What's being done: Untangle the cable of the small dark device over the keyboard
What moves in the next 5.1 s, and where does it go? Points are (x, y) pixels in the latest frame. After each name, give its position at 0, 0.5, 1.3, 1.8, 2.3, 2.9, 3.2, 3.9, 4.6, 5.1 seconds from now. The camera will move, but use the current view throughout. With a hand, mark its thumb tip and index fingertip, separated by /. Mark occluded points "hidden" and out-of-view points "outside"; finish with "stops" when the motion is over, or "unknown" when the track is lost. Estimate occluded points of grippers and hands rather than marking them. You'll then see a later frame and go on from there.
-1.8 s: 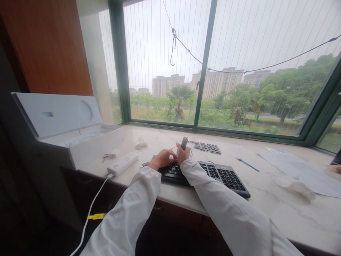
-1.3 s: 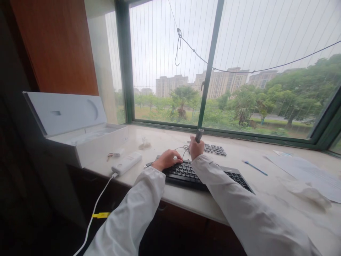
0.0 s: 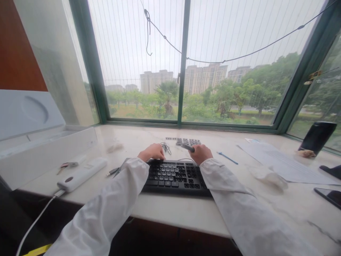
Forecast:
small black keycap: hidden (176, 147) (178, 148) (177, 147) (178, 150) (175, 148) (163, 140) (164, 138) stops
left hand: (164, 159)/(164, 158) (176, 152)/(177, 149) (178, 150)/(179, 149) (178, 149)/(180, 149) (181, 155)/(182, 152) (175, 149)/(177, 147) (163, 141)/(164, 139) (163, 138)/(162, 136) (165, 139)/(164, 138) (165, 139)/(166, 136)
right hand: (190, 149)/(192, 154) (181, 148)/(181, 152) (181, 148)/(180, 149) (180, 151)/(181, 153) (179, 152)/(183, 158) (183, 149)/(182, 153) (193, 151)/(193, 152) stops

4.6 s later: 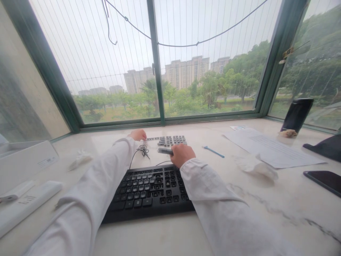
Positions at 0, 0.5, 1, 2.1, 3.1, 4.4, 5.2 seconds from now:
dark gray keycap puller tool: (166, 151) (166, 151) (166, 151) (165, 152) (165, 152) (179, 140) (140, 151)
small black keycap: (146, 139) (147, 139) (147, 139) (148, 139) (149, 139) (138, 142) (138, 142)
left hand: (146, 141)/(146, 139) (146, 141)/(147, 138) (147, 140)/(147, 139) (147, 140)/(148, 137) (147, 140)/(149, 138) (117, 171)/(117, 168) (128, 173)/(129, 170)
right hand: (173, 154)/(174, 154) (173, 155)/(174, 154) (172, 155)/(174, 154) (172, 155)/(173, 154) (172, 155)/(173, 154) (170, 140)/(178, 146) (136, 138)/(139, 154)

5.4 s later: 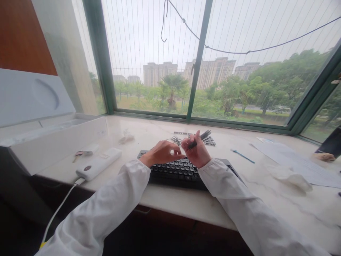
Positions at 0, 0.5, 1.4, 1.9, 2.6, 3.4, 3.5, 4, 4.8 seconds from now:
left hand: (184, 157)/(179, 157) (179, 144)/(182, 142) (175, 147)/(185, 145) (175, 147)/(186, 145) (175, 146)/(185, 145) (178, 147)/(181, 139) (178, 147)/(181, 143) (179, 146)/(181, 145) (188, 152)/(184, 149)
right hand: (200, 129)/(193, 142) (197, 130)/(192, 138) (199, 138)/(194, 137) (199, 138)/(195, 136) (198, 138)/(193, 136) (198, 133)/(195, 137) (197, 133)/(195, 137) (192, 136)/(191, 138) (199, 132)/(196, 139)

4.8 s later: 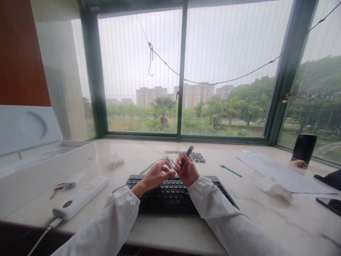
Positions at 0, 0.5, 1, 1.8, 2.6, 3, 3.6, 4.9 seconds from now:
dark gray keycap puller tool: (186, 156) (190, 159) (188, 158) (185, 156) (186, 156) (187, 156) (187, 159) (197, 156)
left hand: (176, 173)/(172, 170) (178, 176)/(175, 174) (177, 174)/(175, 172) (175, 171)/(175, 172) (173, 164)/(173, 168) (171, 163)/(172, 164) (174, 171)/(173, 178) (158, 180)/(158, 178)
right hand: (184, 152)/(182, 159) (184, 152)/(185, 162) (183, 153)/(181, 159) (182, 153)/(181, 156) (183, 154)/(183, 156) (181, 154)/(180, 157) (181, 153)/(179, 162) (190, 151)/(193, 161)

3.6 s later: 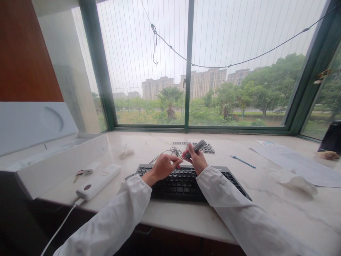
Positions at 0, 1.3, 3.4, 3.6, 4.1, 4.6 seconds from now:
dark gray keycap puller tool: (196, 149) (206, 147) (170, 149) (176, 148) stops
left hand: (182, 161)/(182, 168) (166, 169)/(166, 168) stops
right hand: (189, 144)/(187, 152) (199, 142)/(202, 152) (160, 150)/(168, 157) (167, 147)/(173, 154) (170, 147)/(175, 154) (168, 144)/(172, 153)

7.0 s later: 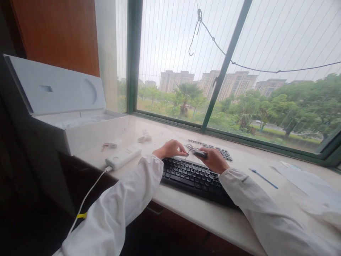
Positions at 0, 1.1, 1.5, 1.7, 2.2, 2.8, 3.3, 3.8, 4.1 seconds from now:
dark gray keycap puller tool: (201, 154) (204, 156) (208, 157) (213, 155) (218, 155) (215, 158) stops
small black keycap: (187, 154) (191, 153) (190, 155) (189, 153) (185, 143) hidden hidden (187, 139) (187, 139)
left hand: (188, 156)/(186, 155) (191, 153)/(190, 152) (189, 155)/(189, 153) (188, 154)/(189, 152) (186, 144)/(185, 143) (185, 138)/(184, 138) (186, 139)/(185, 138) stops
right hand: (195, 154)/(198, 156) (208, 158)/(208, 159) (214, 161)/(213, 161) (219, 161)/(218, 160) (225, 162)/(225, 162) (222, 164)/(221, 162) stops

